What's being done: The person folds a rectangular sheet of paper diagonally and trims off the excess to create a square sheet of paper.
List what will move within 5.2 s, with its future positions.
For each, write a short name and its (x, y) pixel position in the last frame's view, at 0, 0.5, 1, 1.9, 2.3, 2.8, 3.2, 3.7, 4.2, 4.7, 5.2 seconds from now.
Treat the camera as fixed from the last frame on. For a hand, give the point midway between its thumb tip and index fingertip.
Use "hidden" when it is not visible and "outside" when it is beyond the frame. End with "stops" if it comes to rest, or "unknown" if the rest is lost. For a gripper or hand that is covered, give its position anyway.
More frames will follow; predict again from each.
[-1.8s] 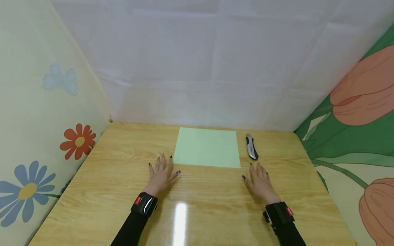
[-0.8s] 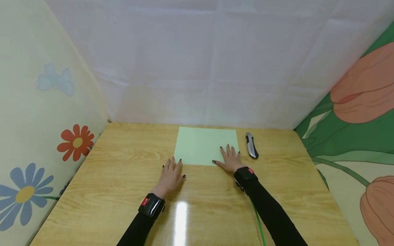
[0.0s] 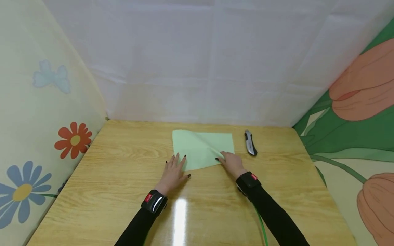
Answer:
light green sheet of paper: (203, 149) (198, 155) (195, 164) (199, 185) (198, 184) (199, 184) (200, 180) (193, 177) (196, 180) stops
left hand: (181, 167) (192, 164) (192, 174) (188, 206) (188, 204) (188, 203) (188, 197) (183, 188) (189, 193) (186, 190) (185, 191)
right hand: (214, 158) (212, 167) (213, 178) (214, 201) (221, 206) (224, 206) (226, 188) (207, 172) (204, 169) (201, 170) (200, 175)

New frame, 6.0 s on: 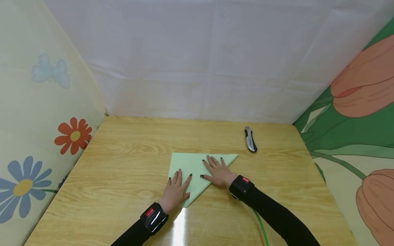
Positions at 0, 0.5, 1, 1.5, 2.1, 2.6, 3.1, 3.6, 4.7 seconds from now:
left hand: (184, 187) (184, 187) (184, 186) (185, 177) (193, 176) stops

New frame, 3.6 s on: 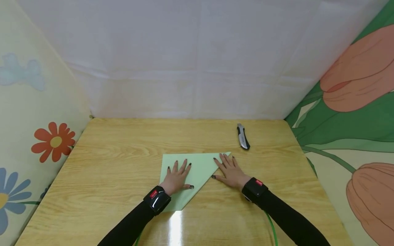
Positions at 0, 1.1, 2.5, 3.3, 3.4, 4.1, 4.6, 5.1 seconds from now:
right hand: (210, 168) (215, 166) (193, 194) (209, 175) (207, 178) stops

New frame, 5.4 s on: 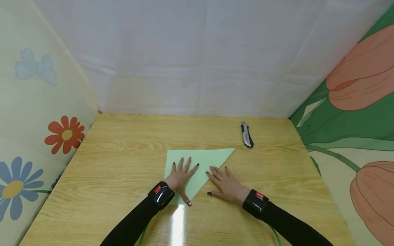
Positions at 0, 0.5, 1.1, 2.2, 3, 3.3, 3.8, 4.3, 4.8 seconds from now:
light green sheet of paper: (193, 172) (193, 171) (193, 171) (198, 181) (194, 162) (196, 161) (201, 162) (206, 177) (205, 173)
right hand: (202, 184) (199, 190) (224, 160) (206, 166) (209, 152) (213, 149) (214, 151) (210, 158) (206, 158)

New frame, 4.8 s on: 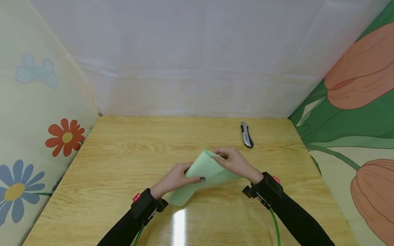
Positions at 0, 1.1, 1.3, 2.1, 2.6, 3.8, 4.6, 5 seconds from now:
light green sheet of paper: (204, 174) (203, 172) (202, 174) (200, 180) (200, 182) (201, 187) (203, 180) (203, 179)
left hand: (197, 175) (194, 175) (195, 173) (192, 164) (191, 162) (191, 158) (192, 167) (193, 167)
right hand: (205, 159) (207, 166) (209, 167) (208, 170) (207, 171) (208, 171) stops

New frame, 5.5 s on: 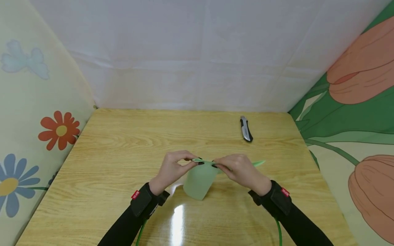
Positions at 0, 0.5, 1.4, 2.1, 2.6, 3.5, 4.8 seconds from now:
light green sheet of paper: (203, 176) (201, 179) (200, 184) (199, 187) (197, 181) (198, 184) (201, 191)
left hand: (193, 163) (191, 167) (190, 160) (190, 155) (188, 153) (192, 159) (200, 168)

